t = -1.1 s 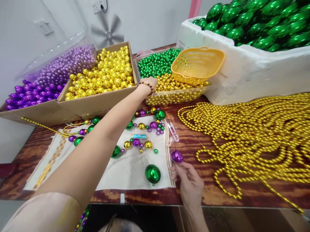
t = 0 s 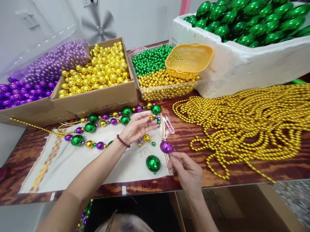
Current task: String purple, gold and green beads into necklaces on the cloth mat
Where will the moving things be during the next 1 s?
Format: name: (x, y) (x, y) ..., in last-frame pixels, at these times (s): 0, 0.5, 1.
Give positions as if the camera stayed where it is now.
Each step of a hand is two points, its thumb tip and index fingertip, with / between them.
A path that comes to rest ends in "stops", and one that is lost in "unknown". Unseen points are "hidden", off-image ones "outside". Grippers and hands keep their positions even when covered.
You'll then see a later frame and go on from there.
shiny purple bead: (166, 147) (166, 147) (164, 138)
small gold bead: (152, 118) (151, 118) (166, 130)
left hand: (150, 118)/(151, 115) (150, 117)/(151, 113) (172, 125)/(172, 130)
right hand: (171, 156)/(169, 156) (170, 156)/(169, 156) (171, 144)/(173, 135)

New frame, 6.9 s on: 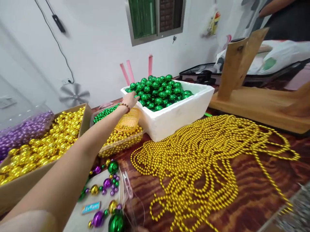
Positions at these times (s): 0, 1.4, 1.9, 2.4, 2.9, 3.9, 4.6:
large green bead: hidden hidden (132, 156) (120, 154) (84, 212) (60, 215) (68, 205)
long beading needle: hidden hidden (130, 224) (127, 223) (120, 229) outside outside
left hand: (139, 97)/(137, 97) (162, 91)/(156, 86) (134, 162)/(131, 154) (122, 161)/(119, 157) (82, 224)/(84, 205) (54, 208)/(64, 204) (60, 197)/(71, 197)

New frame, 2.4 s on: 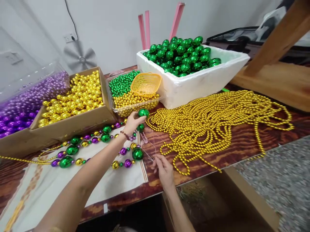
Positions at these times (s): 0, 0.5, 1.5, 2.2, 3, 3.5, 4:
large green bead: (143, 113) (122, 144) (106, 144) (107, 141) (106, 141) (108, 149) (122, 144)
long beading needle: (148, 155) (145, 156) (125, 161) (119, 165) (122, 162) (117, 134) (125, 123)
left hand: (145, 118)/(142, 116) (123, 149)/(119, 142) (101, 140)/(106, 139) (101, 136)/(108, 137) (100, 136)/(106, 137) (102, 149)/(112, 138) (117, 147)/(121, 133)
right hand: (156, 158)/(153, 158) (152, 161)/(150, 157) (128, 174)/(126, 172) (124, 180)/(121, 177) (125, 176)/(124, 173) (122, 161)/(125, 159) (124, 154)/(129, 153)

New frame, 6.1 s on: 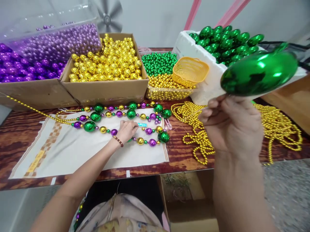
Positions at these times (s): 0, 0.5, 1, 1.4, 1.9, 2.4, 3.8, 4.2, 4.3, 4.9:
large green bead: (259, 73) (211, 132) (151, 144) (139, 143) (133, 141) (150, 141) hidden (138, 130) stops
long beading needle: hidden hidden (149, 130) (141, 127) (132, 123) (179, 130) hidden hidden (266, 150) (194, 133)
left hand: (137, 127)/(138, 129) (128, 125)/(129, 124) (139, 127)/(144, 125) (138, 133)/(138, 134) (137, 130)/(135, 133) (158, 139)/(158, 142) (145, 126)/(142, 123) (134, 127)/(130, 124) (131, 124)/(130, 122) (155, 120)/(152, 123)
right hand: (217, 101)/(226, 101) (195, 143)/(196, 144) (151, 152)/(149, 157) (140, 151)/(140, 156) (133, 150)/(133, 152) (176, 129)/(173, 130) unknown

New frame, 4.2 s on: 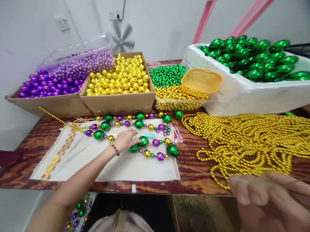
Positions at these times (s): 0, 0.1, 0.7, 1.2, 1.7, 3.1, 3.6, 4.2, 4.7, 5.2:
small lilac bead: hidden hidden hidden (152, 126) (146, 127) (144, 127) (145, 128) hidden hidden (152, 156)
long beading needle: hidden (301, 180) (206, 150) (163, 152) (152, 146) (150, 145) (151, 144) (159, 143) (158, 145) (150, 144)
left hand: (141, 139)/(137, 135) (138, 136)/(137, 134) (163, 133)/(160, 135) (151, 123)/(154, 123) (145, 125)/(145, 125) (143, 125)/(142, 125) (143, 126)/(143, 126) (136, 114)/(135, 110) (118, 92)/(111, 90) (139, 126)/(140, 120)
right hand: (259, 185)/(275, 180) (251, 184)/(263, 180) (198, 176)/(193, 171) (169, 168)/(164, 162) (159, 165)/(154, 160) (158, 165)/(153, 160) (158, 165)/(153, 160) (162, 154)/(160, 155) (157, 161)/(155, 162) (153, 163)/(151, 161)

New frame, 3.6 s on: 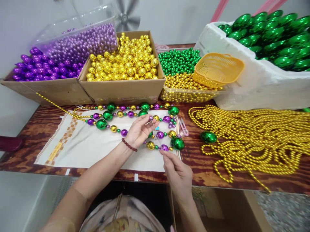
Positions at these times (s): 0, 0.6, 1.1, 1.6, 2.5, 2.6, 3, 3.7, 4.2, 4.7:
small lilac bead: (151, 119) hidden hidden (158, 148) (156, 151) (156, 151) (155, 151) (155, 147) (155, 145) (172, 152)
medium gold bead: hidden hidden hidden (145, 116) (144, 116) (144, 116) (144, 116) (146, 122) (150, 128) (175, 146)
long beading needle: (156, 135) (166, 135) (164, 137) (155, 135) (151, 139) (151, 139) (151, 139) (151, 137) (153, 138) (178, 137)
left hand: (149, 116)/(149, 116) (143, 102)/(142, 98) (122, 77)/(114, 74) (146, 116)/(146, 110) (141, 114)/(142, 114) (141, 114)/(142, 115) (141, 114)/(142, 115) (147, 123)/(145, 117) (151, 128)/(150, 123) (173, 137)/(174, 129)
right hand: (164, 157)/(159, 151) (169, 146)/(166, 146) (163, 153)/(160, 153) (159, 154)/(156, 153) (158, 158)/(155, 158) (158, 158)/(155, 158) (157, 158)/(154, 158) (157, 152)/(154, 151) (157, 151)/(154, 149) (170, 153)/(169, 156)

